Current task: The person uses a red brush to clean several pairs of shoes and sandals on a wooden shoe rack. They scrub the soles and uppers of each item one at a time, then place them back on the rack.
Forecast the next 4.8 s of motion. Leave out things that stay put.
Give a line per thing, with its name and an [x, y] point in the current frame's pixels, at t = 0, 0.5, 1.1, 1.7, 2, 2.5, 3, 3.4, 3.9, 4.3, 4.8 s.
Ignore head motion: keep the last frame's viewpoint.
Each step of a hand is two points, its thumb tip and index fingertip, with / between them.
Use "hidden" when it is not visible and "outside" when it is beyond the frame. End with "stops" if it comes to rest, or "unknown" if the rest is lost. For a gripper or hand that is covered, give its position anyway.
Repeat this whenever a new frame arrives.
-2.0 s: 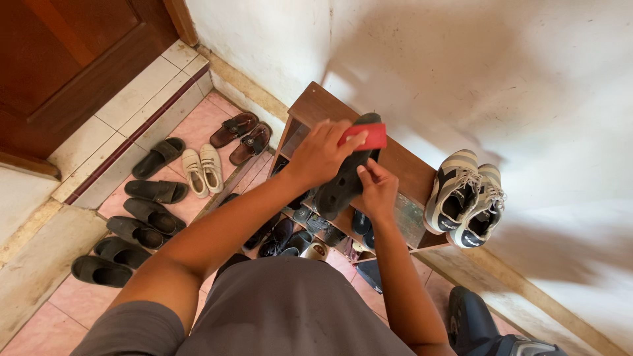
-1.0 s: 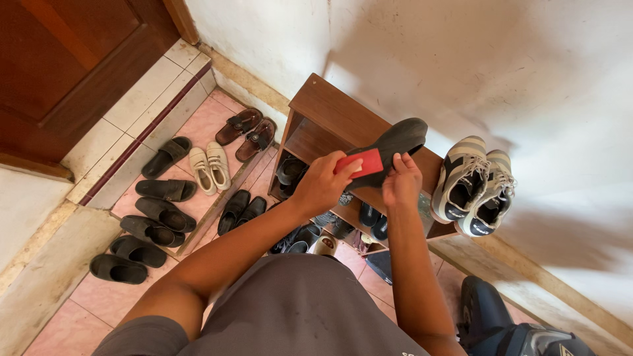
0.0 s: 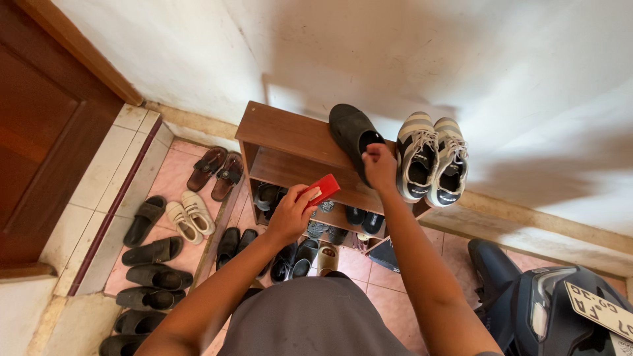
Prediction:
red shoe brush: [319, 190] [340, 135] [357, 136] [359, 132] [345, 159] [259, 256] [256, 296] [270, 266] [254, 274] [256, 277] [285, 191]
black closed-toe rubber clog: [357, 140] [356, 154] [385, 144] [377, 151] [382, 144] [371, 149] stops
black open-toe rubber slide: [304, 258] [304, 258] [304, 258] [304, 258] [304, 258] [304, 258] [304, 258] [304, 258] [305, 236] [285, 256] [309, 178]
left hand: [315, 207]/[315, 188] [333, 150]/[335, 133] [354, 148]/[349, 131] [359, 143]/[353, 131] [344, 171]/[335, 155] [255, 271]/[253, 254] [254, 309]/[251, 293] [267, 278]/[264, 264] [253, 282]/[250, 271] [255, 284]/[252, 273] [282, 205]/[283, 189]
right hand: [365, 155]/[371, 148] [369, 158]/[367, 146] [393, 157]/[398, 151] [389, 157]/[391, 151] [378, 177]/[389, 154] [338, 280]/[341, 266] [309, 319]/[308, 310] [308, 271]/[302, 274] [321, 241]/[316, 248] [300, 287]/[297, 285] [298, 213]/[311, 200]

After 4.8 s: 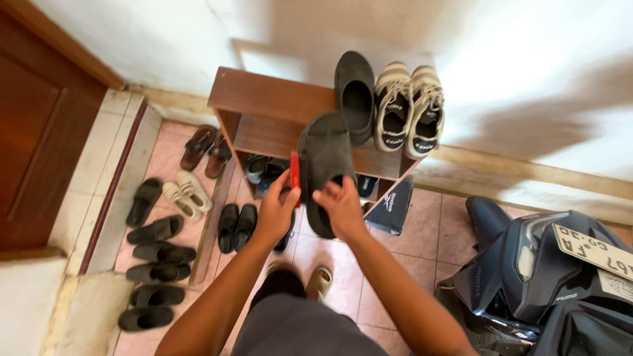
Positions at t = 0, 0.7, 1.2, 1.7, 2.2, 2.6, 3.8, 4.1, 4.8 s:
red shoe brush: [296, 173] [297, 143] [303, 135] [349, 114] [313, 107] [316, 128] [305, 167] [303, 127] [310, 142]
black open-toe rubber slide: [326, 170] [318, 125] [324, 138] [322, 141] [328, 143] [333, 141] [335, 140] [338, 133] [339, 139]
left hand: [296, 191]/[292, 171] [298, 159]/[291, 144] [299, 155]/[293, 128] [339, 111]/[335, 103] [310, 132]/[310, 103] [314, 151]/[310, 123] [308, 175]/[294, 157] [310, 143]/[293, 123] [309, 167]/[308, 142]
right hand: [316, 195]/[328, 176] [315, 133]/[322, 120] [344, 156]/[347, 129] [344, 156]/[343, 131] [347, 142]/[343, 124] [349, 136]/[342, 126] [352, 135]/[344, 122] [351, 130]/[346, 117] [368, 127]/[350, 109]

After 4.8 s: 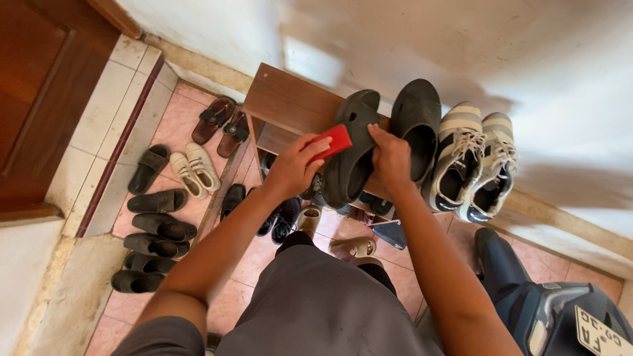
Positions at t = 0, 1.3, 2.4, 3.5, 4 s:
red shoe brush: [329, 142] [333, 123] [363, 78] [326, 148] [318, 102]
black open-toe rubber slide: [351, 148] [336, 149] [334, 141] [335, 136] [335, 134]
left hand: [321, 163]/[328, 142] [329, 142]/[335, 117] [354, 91]/[364, 75] [321, 168]/[327, 145] [304, 113]/[323, 97]
right hand: [380, 146]/[370, 126] [354, 150]/[367, 144] [362, 137]/[364, 129] [356, 135]/[356, 131] [342, 152]/[339, 146]

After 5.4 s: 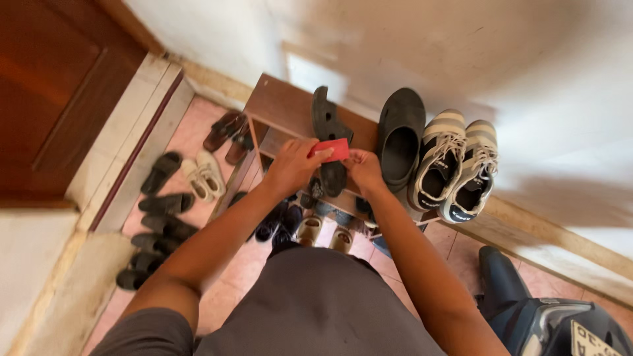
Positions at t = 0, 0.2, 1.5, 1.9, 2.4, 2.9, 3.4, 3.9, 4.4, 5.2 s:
red shoe brush: [329, 151] [323, 142] [319, 126] [309, 86] [321, 110] [329, 142] [321, 121] [313, 100] [325, 88] [321, 149]
black open-toe rubber slide: [330, 138] [331, 139] [322, 135] [323, 136] [326, 134] [330, 125] [332, 129] [333, 124] [332, 128] [334, 123]
left hand: [315, 165]/[329, 149] [316, 159]/[323, 142] [298, 133]/[322, 125] [299, 100]/[310, 77] [311, 120]/[326, 111] [325, 143]/[318, 142] [314, 127]/[312, 124] [312, 111]/[315, 94] [320, 89]/[309, 91] [318, 154]/[333, 147]
right hand: [342, 156]/[338, 154] [341, 155]/[339, 155] [329, 155]/[330, 156] [330, 155]/[331, 156] [333, 152]/[334, 149] [343, 139]/[339, 138] [343, 137]/[342, 137] [341, 139]/[341, 139] [343, 137]/[342, 137] [348, 136]/[345, 135]

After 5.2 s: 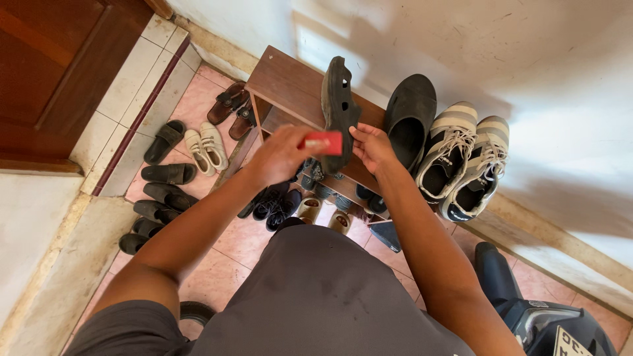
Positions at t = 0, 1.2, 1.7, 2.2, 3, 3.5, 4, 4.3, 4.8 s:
red shoe brush: [321, 143] [303, 51] [307, 91] [306, 116] [288, 101] [310, 107] [297, 87] [310, 113] [314, 116]
black open-toe rubber slide: [338, 113] [334, 123] [334, 122] [325, 117] [319, 122] [315, 123] [315, 124] [312, 119] [308, 108]
left hand: [318, 148]/[334, 142] [291, 70]/[307, 44] [305, 110]/[313, 86] [305, 138]/[305, 111] [292, 124]/[293, 102] [300, 109]/[297, 111] [292, 108]/[289, 97] [302, 131]/[303, 111] [313, 136]/[310, 107]
right hand: [352, 128]/[349, 126] [343, 141]/[343, 141] [342, 138]/[343, 136] [320, 152]/[325, 144] [330, 141]/[327, 136] [334, 144]/[325, 134] [330, 144]/[325, 135] [330, 145]/[326, 135] [332, 141]/[322, 106]

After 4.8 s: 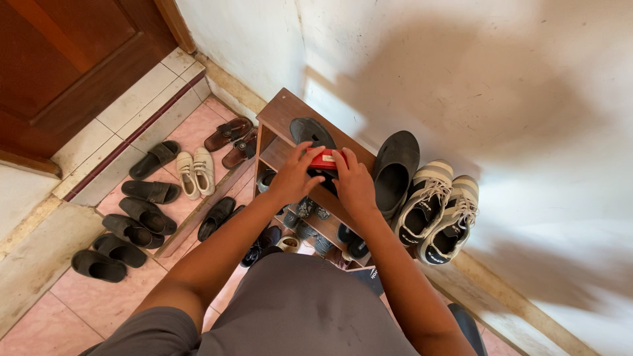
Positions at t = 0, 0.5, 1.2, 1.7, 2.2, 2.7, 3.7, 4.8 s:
red shoe brush: [324, 159] [335, 158] [335, 183] [337, 132] [346, 158] [359, 152] [378, 142] [360, 150]
black open-toe rubber slide: [320, 151] [326, 165] [326, 163] [327, 165] [333, 163] [331, 166] [329, 164] [342, 173]
left hand: [320, 176]/[323, 151] [305, 168]/[304, 147] [306, 155]/[307, 154] [307, 156]/[308, 156] [334, 183]/[321, 153] [318, 179]/[323, 150] [311, 169]/[308, 164] [325, 157]/[334, 151]
right hand: [334, 183]/[333, 152] [342, 174]/[341, 147] [336, 201]/[339, 172] [336, 150]/[342, 123] [345, 176]/[352, 150] [360, 169]/[365, 144] [371, 158]/[381, 135] [358, 166]/[367, 142]

